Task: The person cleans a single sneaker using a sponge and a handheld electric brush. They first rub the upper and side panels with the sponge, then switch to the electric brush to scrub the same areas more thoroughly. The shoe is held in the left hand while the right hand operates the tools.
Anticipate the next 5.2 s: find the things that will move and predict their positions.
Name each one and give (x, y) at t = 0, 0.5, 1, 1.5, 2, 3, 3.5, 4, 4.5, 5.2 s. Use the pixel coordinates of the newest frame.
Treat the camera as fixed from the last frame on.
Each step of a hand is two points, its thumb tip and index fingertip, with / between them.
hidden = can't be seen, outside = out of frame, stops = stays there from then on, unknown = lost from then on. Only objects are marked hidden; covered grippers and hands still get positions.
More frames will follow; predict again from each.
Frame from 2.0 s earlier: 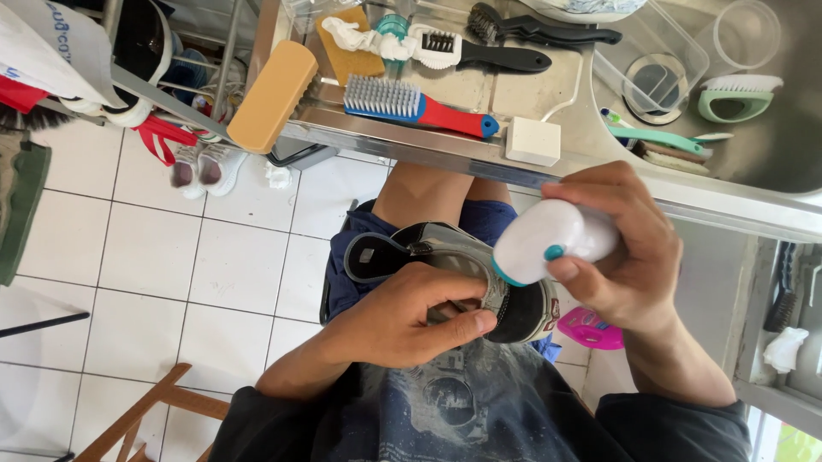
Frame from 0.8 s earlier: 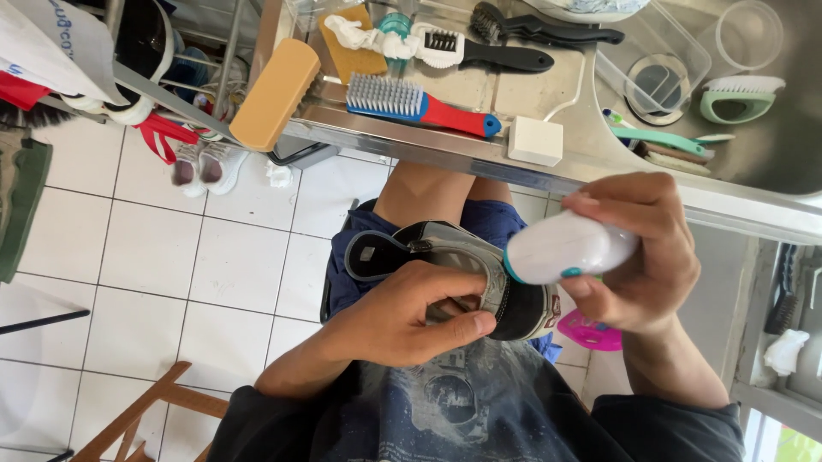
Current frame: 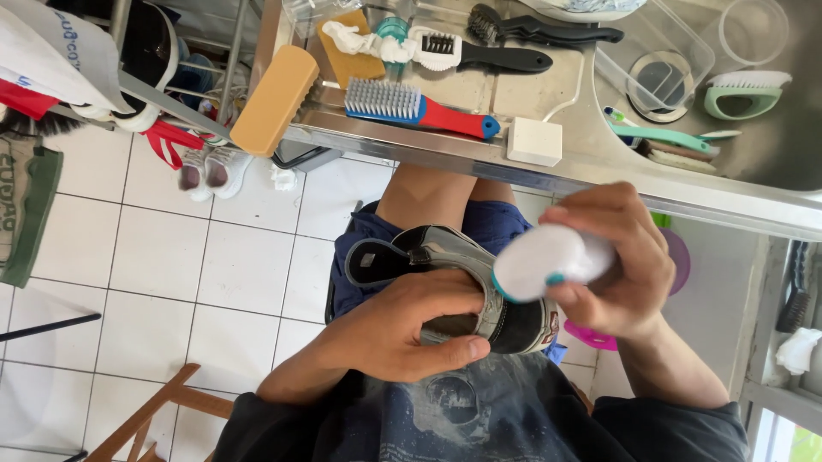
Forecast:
white and teal electric brush: (550, 262) (543, 240) (543, 269) (552, 281) (545, 296) (545, 278) (546, 248) (579, 274) (531, 285) (553, 297)
left hand: (486, 342)/(472, 338) (484, 340)/(489, 332) (486, 339)/(474, 338) (486, 338)/(471, 336) (483, 340)/(481, 333) (486, 337)/(474, 339) (490, 342)/(475, 346) (491, 347)/(495, 343) (492, 363)/(477, 359) (493, 356)/(485, 353)
right hand: (552, 291)/(556, 225) (549, 258)/(542, 200) (549, 293)/(546, 224) (557, 309)/(559, 239) (558, 323)/(554, 256) (560, 309)/(559, 250) (542, 268)/(543, 203) (590, 309)/(587, 236) (529, 316)/(522, 248) (564, 332)/(557, 261)

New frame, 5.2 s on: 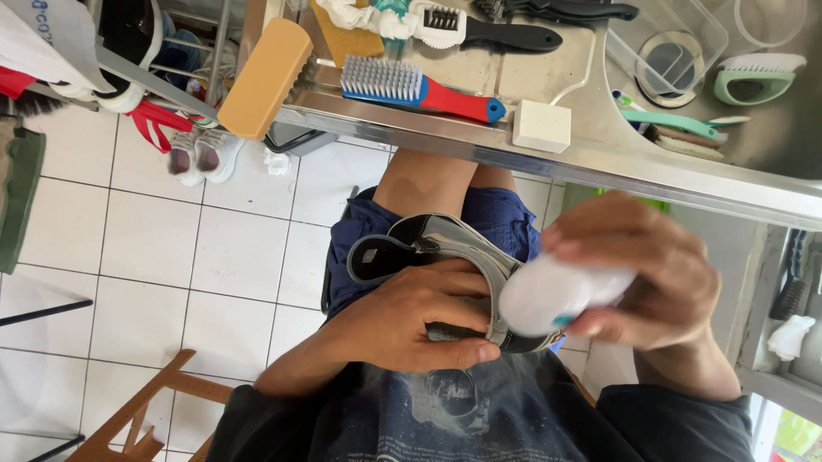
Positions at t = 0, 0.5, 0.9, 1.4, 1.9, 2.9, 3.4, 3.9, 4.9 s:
white and teal electric brush: (560, 291) (549, 306) (551, 278) (548, 304) (546, 301) (568, 255) (586, 273) (552, 243) (545, 274)
left hand: (496, 351)/(487, 348) (498, 348)/(502, 339) (498, 350)/(499, 335) (507, 345)/(515, 331) (501, 348)/(501, 340) (499, 353)/(494, 344) (498, 355)/(492, 346) (496, 356)/(491, 347) (487, 362)/(487, 352)
right hand: (571, 328)/(565, 254) (567, 345)/(562, 270) (554, 315)/(557, 248) (550, 345)/(549, 280) (557, 332)/(560, 268) (578, 294)/(586, 228) (604, 320)/(613, 254) (556, 279)/(561, 220) (575, 304)/(566, 258)

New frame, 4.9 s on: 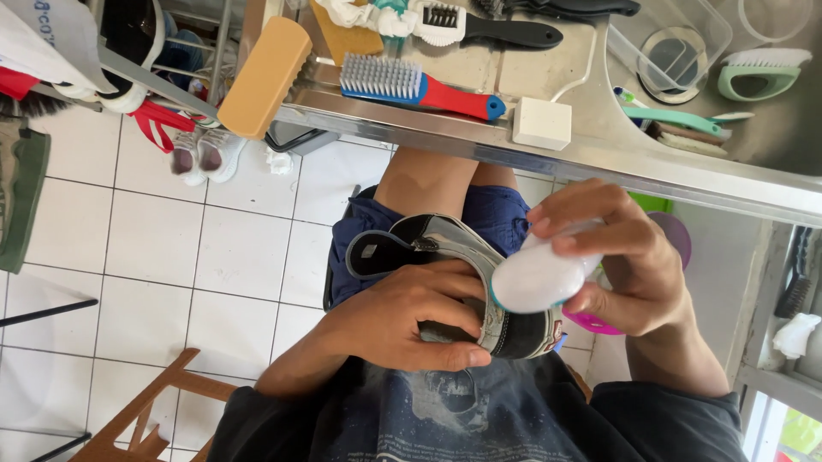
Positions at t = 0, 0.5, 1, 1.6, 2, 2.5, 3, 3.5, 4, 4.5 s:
white and teal electric brush: (545, 272) (542, 262) (540, 325) (530, 275) (549, 252) (537, 299) (539, 278) (543, 295) (542, 314) (539, 315)
right hand: (575, 302)/(565, 256) (570, 288)/(556, 242) (571, 362)/(557, 313) (556, 305)/(536, 246) (567, 279)/(556, 217) (558, 335)/(540, 271) (564, 312)/(548, 252) (565, 331)/(553, 269) (565, 355)/(555, 289) (564, 351)/(551, 291)

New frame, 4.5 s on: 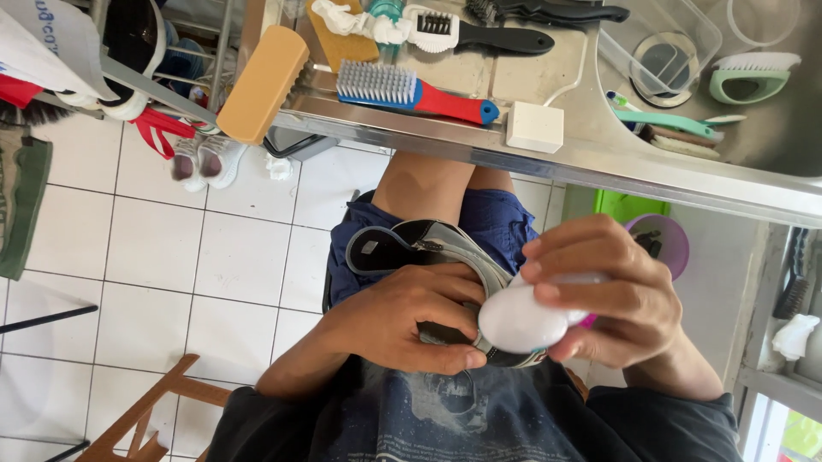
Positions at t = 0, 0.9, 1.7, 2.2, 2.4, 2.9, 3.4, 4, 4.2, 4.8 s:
black and grey sneaker: (457, 275) (456, 274) (459, 276) (459, 278) (458, 276) (455, 275) (460, 296) (425, 298) (444, 289) (456, 284)
white and teal electric brush: (532, 314) (531, 306) (535, 266) (535, 277) (538, 292) (529, 309) (542, 223) (519, 226) (527, 236) (528, 267)
left hand: (484, 361)/(479, 354) (484, 361)/(474, 354) (483, 358)/(474, 352) (483, 357)/(469, 353) (480, 357)/(469, 351) (477, 355)/(470, 353) (424, 382)/(424, 376) (403, 374)/(372, 350) (422, 355)/(416, 335) (449, 363)/(493, 264)
right hand: (557, 349)/(543, 290) (558, 343)/(547, 286) (559, 297)/(548, 246) (560, 310)/(552, 257) (566, 322)/(561, 283) (560, 341)/(552, 300) (591, 236)/(558, 183) (535, 256)/(540, 187) (535, 279)/(562, 205) (524, 310)/(560, 231)

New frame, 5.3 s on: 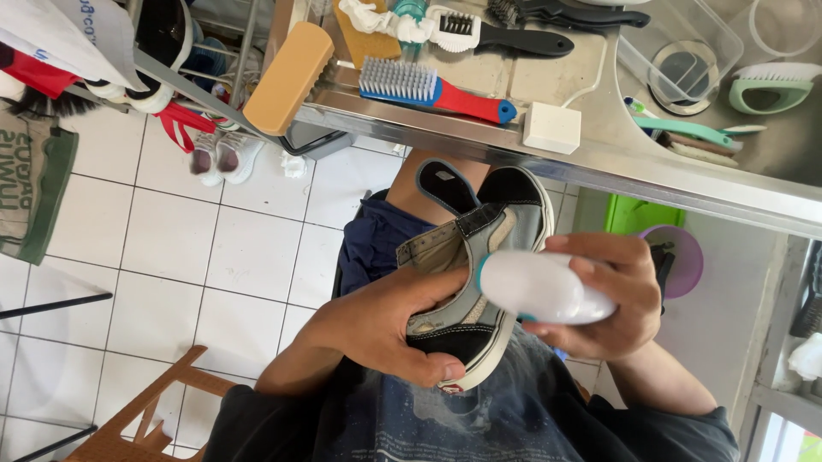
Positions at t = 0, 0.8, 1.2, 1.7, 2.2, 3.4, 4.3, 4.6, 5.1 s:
white and teal electric brush: (545, 287) (545, 295) (560, 300) (571, 292) (565, 292) (558, 275) (544, 308) (557, 277) (557, 274)
left hand: (463, 363)/(508, 291) (464, 363)/(504, 294) (466, 365)/(498, 306) (468, 362)/(506, 302) (468, 361)/(499, 304) (469, 361)/(487, 316) (470, 361)/(508, 298) stops
right hand: (531, 324)/(582, 269) (531, 334)/(576, 274) (549, 333)/(593, 283) (560, 328)/(610, 271) (551, 329)/(601, 274) (543, 308)/(588, 266) (532, 334)/(569, 286) (540, 311)/(584, 257) (541, 310)/(585, 257)

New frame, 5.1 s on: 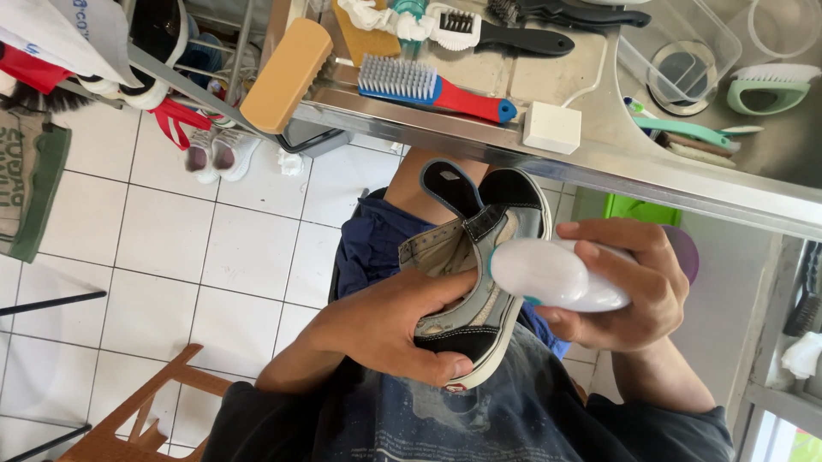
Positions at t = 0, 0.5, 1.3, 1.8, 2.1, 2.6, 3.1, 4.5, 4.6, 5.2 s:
white and teal electric brush: (557, 275) (557, 272) (556, 275) (561, 264) (548, 296) (567, 276) (554, 312) (561, 312) (558, 316) (569, 312)
left hand: (469, 361)/(506, 301) (470, 360)/(496, 310) (465, 358)/(495, 314) (459, 363)/(476, 325) (462, 360)/(494, 310) (462, 364)/(473, 331) (461, 366)/(490, 321) (464, 364)/(492, 326) (463, 365)/(498, 320) (461, 365)/(475, 333)
right hand: (541, 310)/(585, 257) (540, 305)/(583, 255) (551, 312)/(589, 259) (553, 300)/(595, 247) (547, 334)/(582, 275) (562, 314)/(607, 256) (550, 342)/(584, 294) (558, 350)/(589, 292) (553, 353)/(585, 303) (561, 350)/(595, 297)

